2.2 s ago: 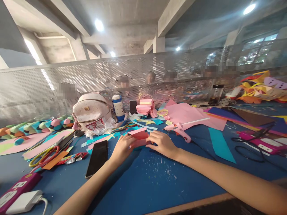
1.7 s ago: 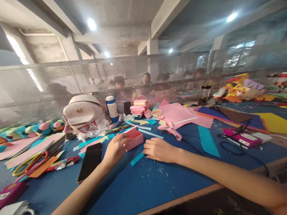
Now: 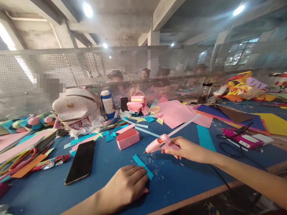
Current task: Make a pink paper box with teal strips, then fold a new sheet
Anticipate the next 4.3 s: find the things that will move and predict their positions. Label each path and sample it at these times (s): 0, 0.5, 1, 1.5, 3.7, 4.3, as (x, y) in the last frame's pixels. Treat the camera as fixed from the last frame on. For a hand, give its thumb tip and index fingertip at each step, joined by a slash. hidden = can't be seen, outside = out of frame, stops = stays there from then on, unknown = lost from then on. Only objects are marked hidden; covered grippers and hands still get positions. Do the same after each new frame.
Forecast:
pink hot glue gun: (161, 143) (144, 143) (141, 141) (143, 144) (161, 161) (163, 162)
left hand: (149, 187)/(150, 179) (130, 166)/(133, 162) (130, 166)/(133, 159) (130, 165)/(133, 160) (128, 163)/(134, 159) (128, 162)/(134, 160)
right hand: (164, 150)/(161, 151) (149, 149)/(146, 152) (146, 147)/(141, 152) (147, 150)/(145, 155) (167, 169)/(164, 170) (169, 170)/(166, 175)

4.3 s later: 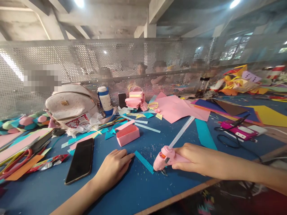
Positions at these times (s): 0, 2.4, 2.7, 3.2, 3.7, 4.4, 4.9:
pink hot glue gun: (167, 157) (163, 149) (162, 149) (161, 147) (156, 145) (149, 141) (146, 137)
right hand: (173, 165)/(169, 169) (166, 155)/(168, 161) (165, 155)/(175, 162) (164, 153)/(167, 160) (158, 150)/(159, 155) (151, 145)/(153, 150) (148, 141)/(154, 147)

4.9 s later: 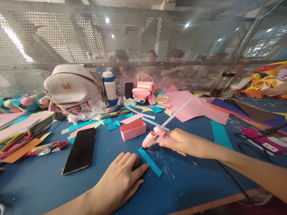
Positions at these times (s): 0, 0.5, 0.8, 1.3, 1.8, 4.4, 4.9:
pink hot glue gun: (156, 136) (156, 137) (157, 137) (158, 137) (165, 142) hidden (198, 133)
right hand: (159, 142)/(164, 148) (159, 143)/(163, 149) (160, 142)/(165, 148) (161, 143)/(162, 148) (168, 149)/(167, 152) unknown

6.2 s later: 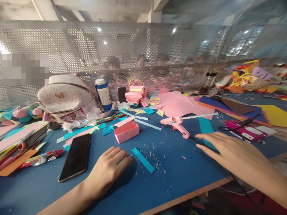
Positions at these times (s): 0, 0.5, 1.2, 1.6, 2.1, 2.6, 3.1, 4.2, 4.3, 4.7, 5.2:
teal paper strip: (143, 160) (143, 160) (143, 160) (143, 160) (145, 160) (144, 161) (143, 158) (143, 150) (143, 150) (141, 148) (133, 136)
left hand: (129, 162)/(132, 161) (132, 149)/(133, 150) (133, 148)/(135, 149) (133, 147)/(134, 148) (132, 148)/(133, 149) (130, 150)/(131, 150) (128, 152)/(129, 153) (129, 155)/(126, 154) (129, 154)/(126, 155) (127, 152)/(125, 155) (121, 142)/(119, 146)
right hand: (198, 146)/(195, 138) (191, 159)/(187, 162) (193, 166)/(188, 169) (192, 170)/(186, 172) (166, 175)/(163, 176) (157, 170)/(162, 175) (158, 158)/(161, 165) (156, 145)/(157, 148) (155, 145)/(156, 147) (154, 143)/(156, 146) (144, 133)/(145, 135)

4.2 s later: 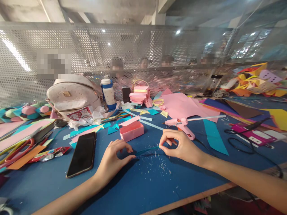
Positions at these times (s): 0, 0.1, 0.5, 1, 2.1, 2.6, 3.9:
teal paper strip: (148, 150) (148, 150) (146, 148) (138, 137) (132, 136) stops
left hand: (135, 155)/(132, 154) (134, 154)/(132, 154) (133, 151)/(131, 154) (127, 141)/(125, 145) (122, 138)/(122, 140) stops
right hand: (162, 145)/(163, 148) (162, 145)/(163, 148) (160, 143)/(162, 146) (150, 133)/(151, 135) (143, 131)/(143, 132) stops

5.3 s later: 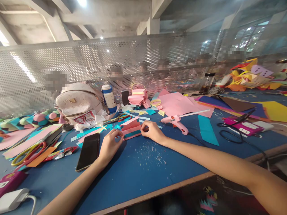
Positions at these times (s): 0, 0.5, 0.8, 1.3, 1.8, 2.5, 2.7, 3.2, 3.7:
left hand: (123, 136)/(123, 138) (123, 135)/(123, 138) (123, 135)/(123, 137) (122, 136)/(123, 137) (122, 136)/(122, 130) (125, 137)/(125, 137) (125, 137)/(125, 137) (133, 143)/(115, 120) (134, 144)/(115, 119)
right hand: (142, 131)/(143, 131) (142, 131)/(143, 131) (143, 131)/(143, 131) (142, 131)/(142, 130) (142, 130)/(143, 127) (138, 135)/(136, 133) (137, 134)/(136, 134) (137, 131)/(137, 132) (135, 135)/(136, 135)

